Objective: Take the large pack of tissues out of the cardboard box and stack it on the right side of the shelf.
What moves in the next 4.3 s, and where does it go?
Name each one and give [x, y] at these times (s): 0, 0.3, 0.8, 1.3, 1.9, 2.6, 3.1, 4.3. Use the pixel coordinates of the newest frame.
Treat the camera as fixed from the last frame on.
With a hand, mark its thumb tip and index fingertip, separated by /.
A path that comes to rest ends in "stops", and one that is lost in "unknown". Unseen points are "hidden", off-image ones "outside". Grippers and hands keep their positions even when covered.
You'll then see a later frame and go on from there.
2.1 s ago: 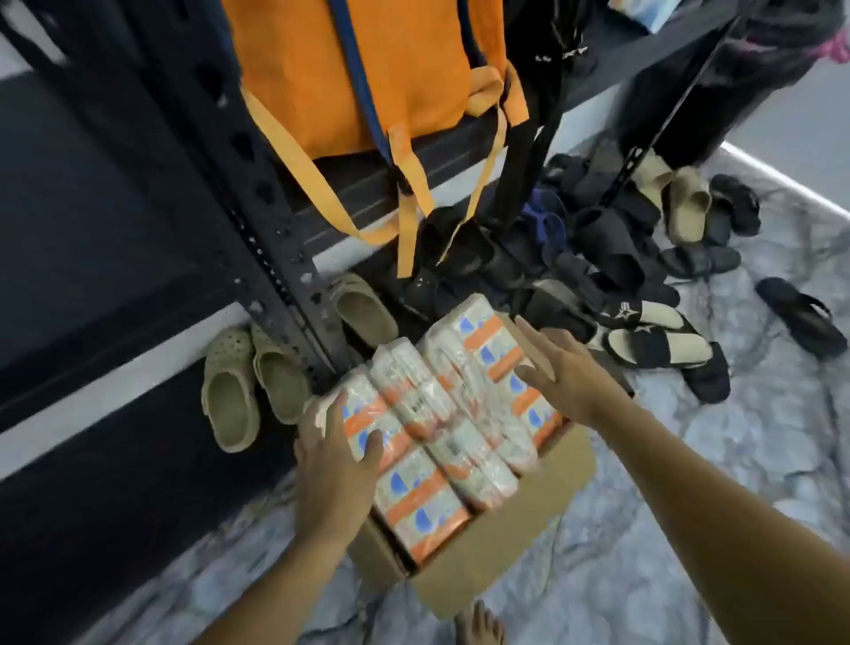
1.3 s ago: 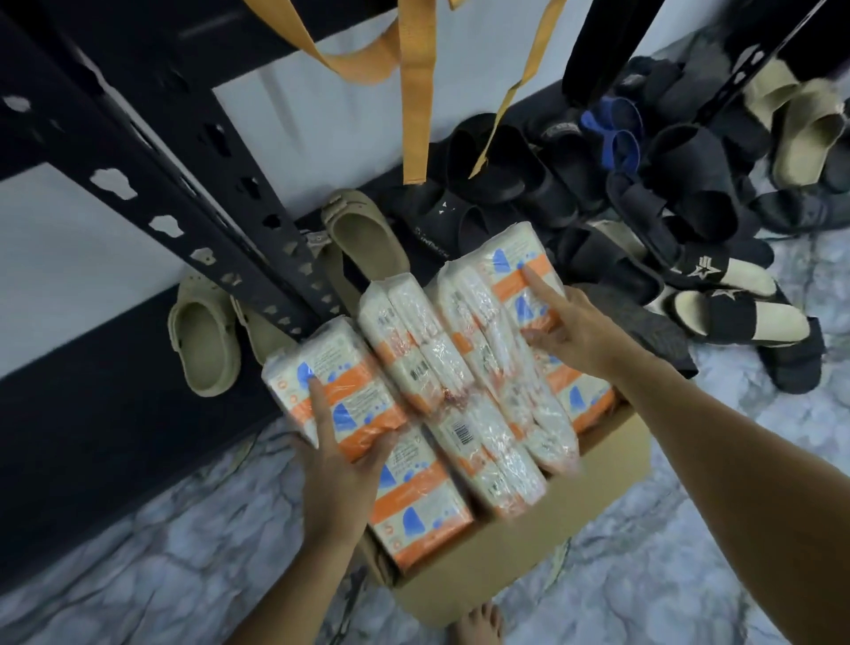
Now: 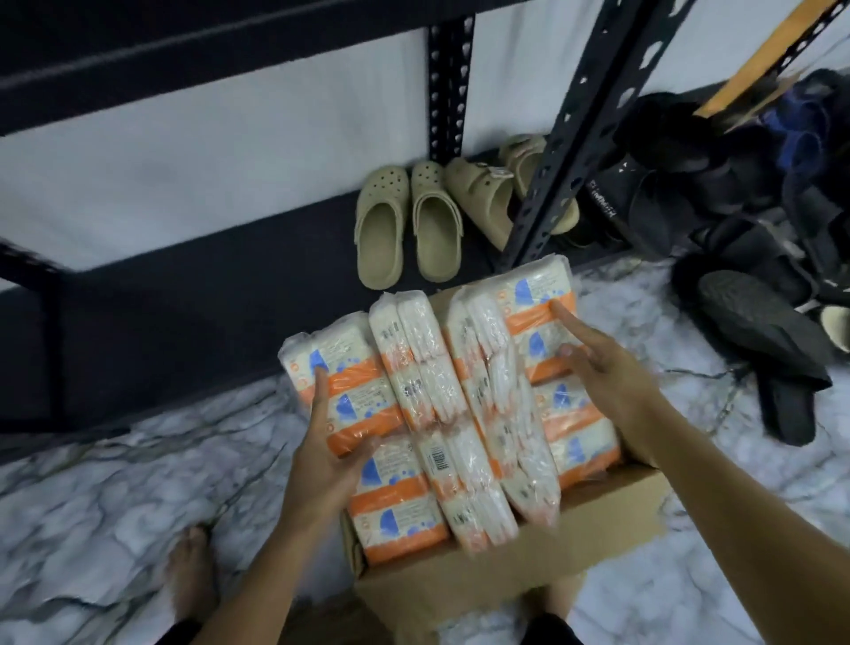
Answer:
cardboard box: [485, 472] [319, 475] [160, 493] [173, 501] [170, 505] [150, 579] [153, 592] [153, 592]
large orange-white tissue pack: [367, 439] [239, 442] [117, 455] [126, 463] [118, 463] [138, 469] [136, 471] outside
large orange-white tissue pack: [555, 372] [432, 365] [323, 379] [320, 391] [330, 389] [345, 398] [339, 407] outside
large orange-white tissue pack: [441, 419] [318, 417] [204, 423] [211, 436] [209, 439] [223, 437] stops
large orange-white tissue pack: [502, 403] [381, 399] [267, 406] [273, 420] [274, 421] [285, 422] stops
left hand: [383, 431]/[318, 367] [262, 427]/[188, 368] [136, 439]/[75, 376] [152, 451]/[79, 386] [150, 426]/[62, 378] [158, 420]/[68, 376] [145, 424]/[64, 384] outside
right hand: [561, 342]/[553, 301] [429, 336]/[421, 293] [318, 352]/[314, 306] [308, 380]/[320, 320] [312, 355]/[325, 288] [310, 362]/[344, 296] [321, 375]/[319, 315] outside

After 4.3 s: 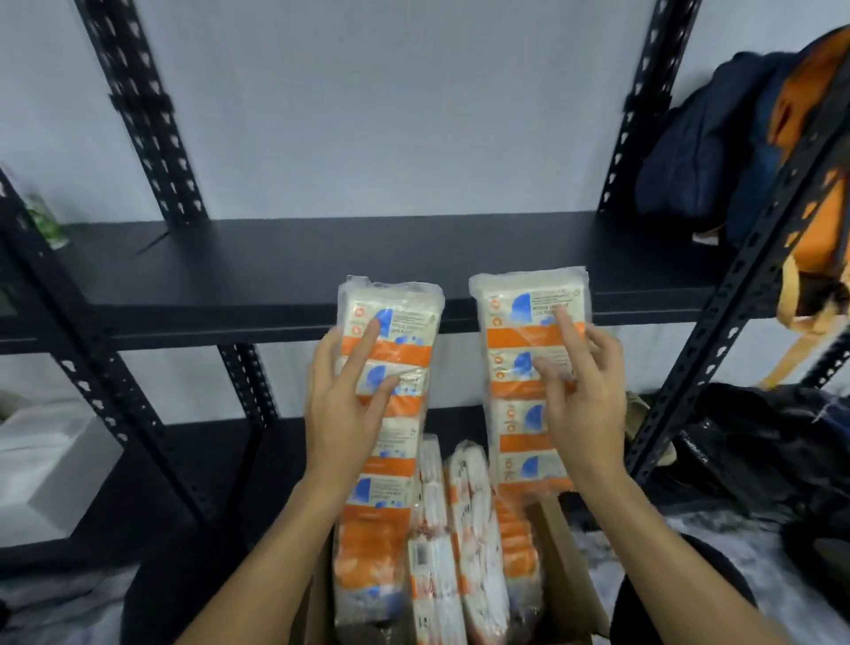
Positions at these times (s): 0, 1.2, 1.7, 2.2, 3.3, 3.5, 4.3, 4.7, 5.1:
large orange-white tissue pack: [382, 396] [463, 271] [473, 271] [474, 278] [475, 276] [475, 275] [474, 275] [474, 267] [468, 265]
large orange-white tissue pack: [534, 382] [570, 249] [600, 234] [607, 220] [615, 215] [619, 216] [614, 214] [614, 201] [614, 201]
left hand: [392, 375]/[369, 324] [486, 202]/[477, 184] [504, 220]/[493, 218] [504, 219]/[494, 209] [506, 219]/[493, 208] [505, 220]/[493, 208] [505, 220]/[495, 210] [489, 189]/[484, 185] [387, 228]/[385, 213]
right hand: [546, 362]/[562, 312] [526, 217]/[552, 190] [571, 216]/[583, 202] [581, 206]/[591, 193] [594, 224]/[602, 192] [599, 224]/[608, 194] [589, 213]/[600, 193] [555, 186]/[567, 174] [413, 209]/[452, 202]

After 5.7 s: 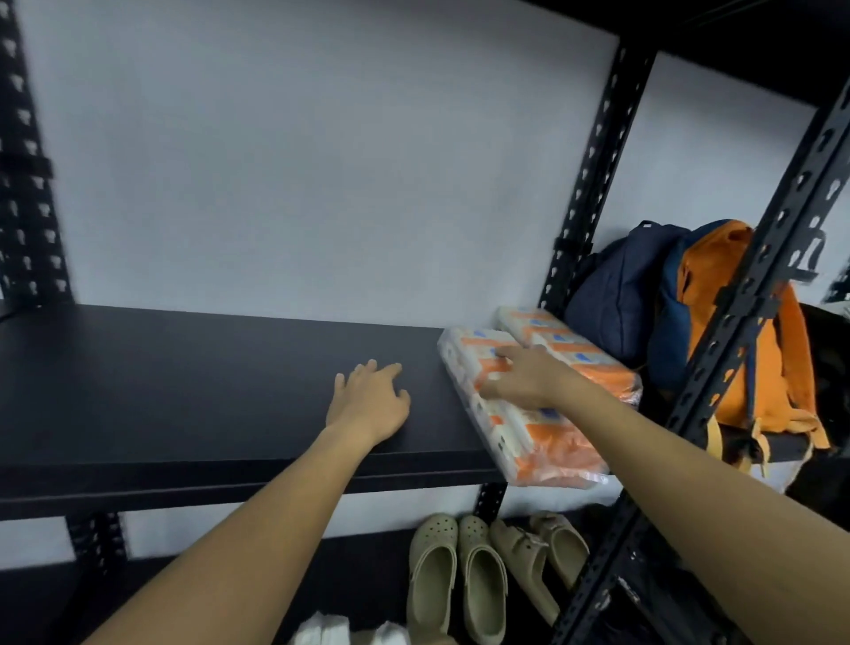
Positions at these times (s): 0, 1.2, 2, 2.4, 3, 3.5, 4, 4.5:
large orange-white tissue pack: [518, 406] [569, 334] [570, 328] [563, 323] [561, 327] [567, 324] [586, 330] [586, 330]
large orange-white tissue pack: [571, 354] [571, 354] [571, 354] [573, 363] [569, 378] [572, 375] [585, 375] [585, 375]
left hand: [401, 387]/[397, 360] [482, 377]/[463, 351] [482, 377]/[463, 352] [529, 301]/[522, 300] [541, 305]/[532, 301] [540, 300]/[529, 302] [474, 384]/[464, 354] [358, 565]/[370, 491]
right hand: [479, 385]/[495, 351] [546, 308]/[557, 308] [558, 297]/[555, 284] [595, 346]/[616, 301] [582, 339]/[591, 309] [580, 336]/[588, 307] [550, 393]/[571, 347] [406, 581]/[430, 510]

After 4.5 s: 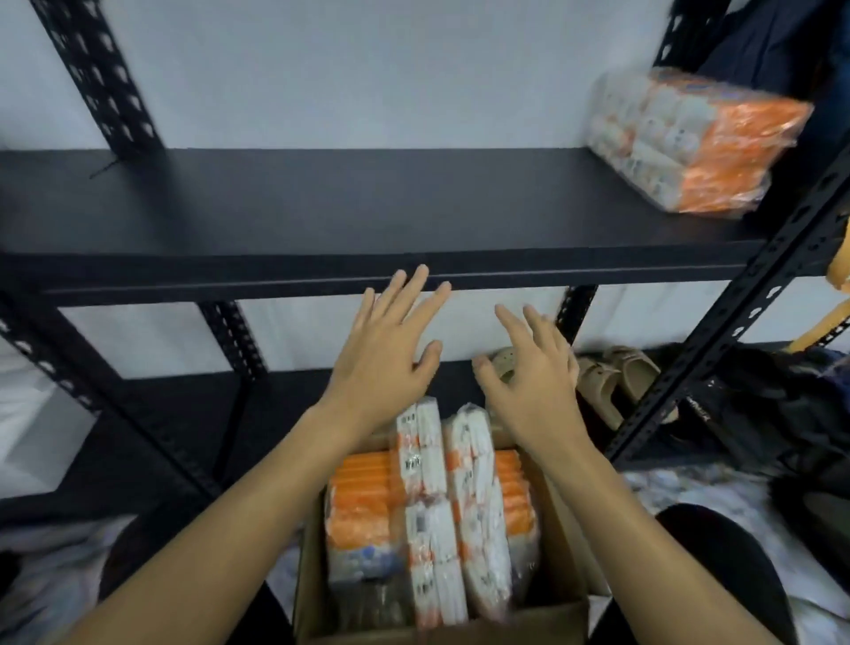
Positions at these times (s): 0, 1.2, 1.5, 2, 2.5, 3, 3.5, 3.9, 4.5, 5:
large orange-white tissue pack: [430, 512] [425, 501] [412, 498] [429, 475] [449, 243] [454, 171] [475, 192] [480, 192] [465, 196] [458, 186]
large orange-white tissue pack: [478, 508] [478, 499] [476, 489] [531, 452] [637, 211] [571, 166] [580, 180] [577, 169] stops
left hand: [437, 338]/[443, 280] [450, 499]/[408, 447] [429, 498]/[398, 442] [429, 482]/[404, 400] [426, 226]/[395, 131] [415, 117]/[412, 91] [434, 108]/[453, 140] [383, 138]/[371, 127] [355, 187]/[347, 173] [371, 185]/[358, 178]
right hand: [480, 353]/[501, 300] [467, 506]/[501, 456] [479, 495]/[509, 440] [546, 484]/[595, 413] [646, 231]/[729, 134] [588, 118]/[596, 105] [550, 143]/[573, 141] [499, 108]/[521, 86] [420, 160]/[457, 144] [400, 141]/[442, 155]

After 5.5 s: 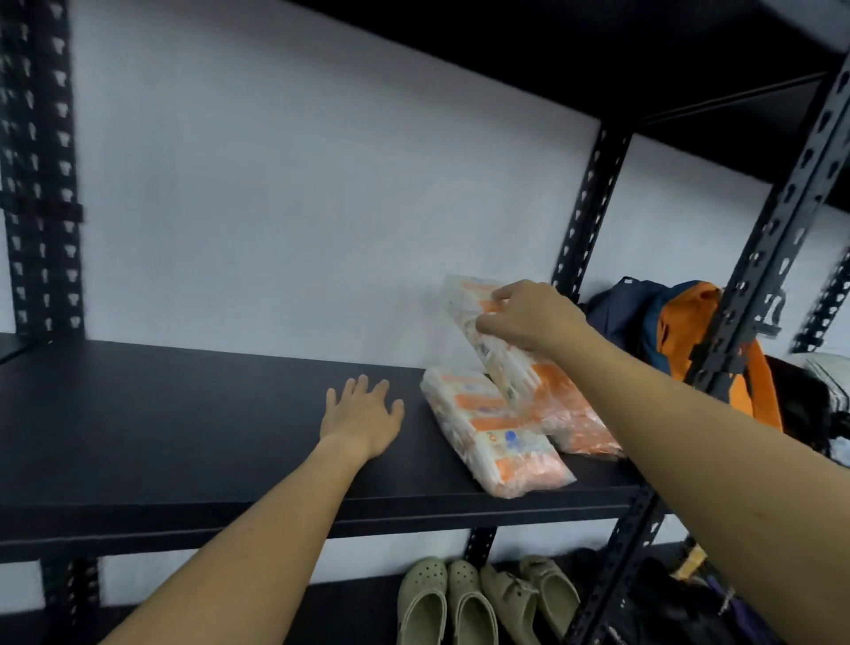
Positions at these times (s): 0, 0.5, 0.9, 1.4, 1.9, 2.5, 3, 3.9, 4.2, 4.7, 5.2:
large orange-white tissue pack: [525, 356] [575, 353] [567, 341] [565, 340] [577, 337] stops
large orange-white tissue pack: [491, 432] [491, 432] [491, 432] [491, 432] [491, 432] [491, 432] [491, 432] [577, 322] [594, 286] [581, 305] [586, 301]
left hand: [396, 398]/[383, 375] [421, 413]/[411, 387] [422, 413]/[411, 386] [423, 413]/[411, 385] [423, 411]/[411, 385] [423, 412]/[412, 387] [424, 420]/[413, 404] [469, 418]/[449, 401] [479, 416]/[458, 391] stops
right hand: [486, 325]/[493, 314] [552, 334]/[558, 329] [543, 332]/[551, 329] [541, 331]/[547, 323] [555, 341]/[553, 309] [556, 334]/[563, 318] [512, 388]/[522, 362] [550, 321]/[554, 293] [588, 286]/[593, 263] [567, 298]/[571, 282] [582, 300]/[585, 288]

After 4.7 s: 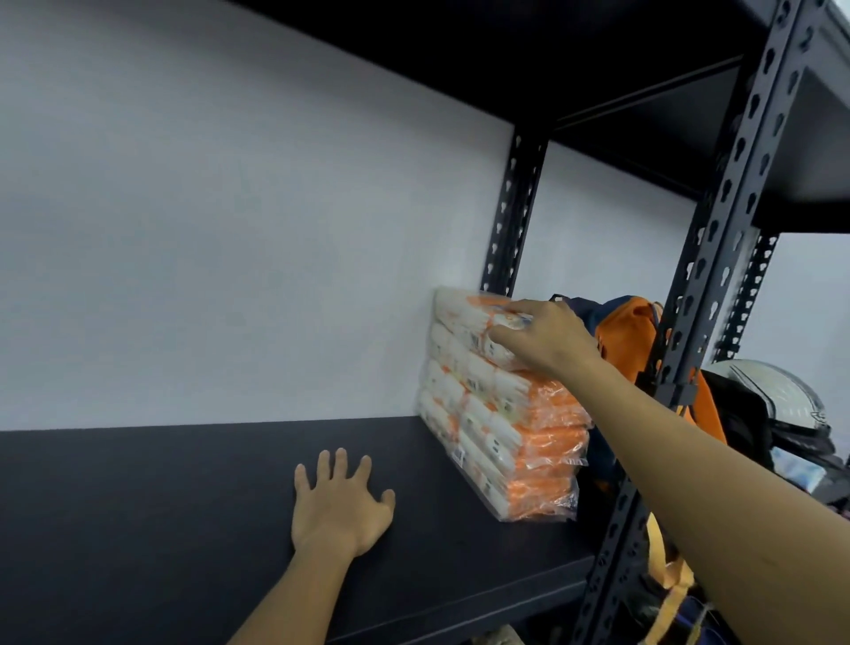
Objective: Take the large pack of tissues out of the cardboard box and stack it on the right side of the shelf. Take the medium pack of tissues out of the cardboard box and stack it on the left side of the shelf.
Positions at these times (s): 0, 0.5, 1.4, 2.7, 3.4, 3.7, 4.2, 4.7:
left hand: [389, 483]/[365, 447] [387, 482]/[365, 446] [342, 458]/[327, 412] outside outside outside outside outside
right hand: [487, 325]/[493, 304] [505, 327]/[509, 311] [489, 316]/[512, 279] outside outside outside outside outside

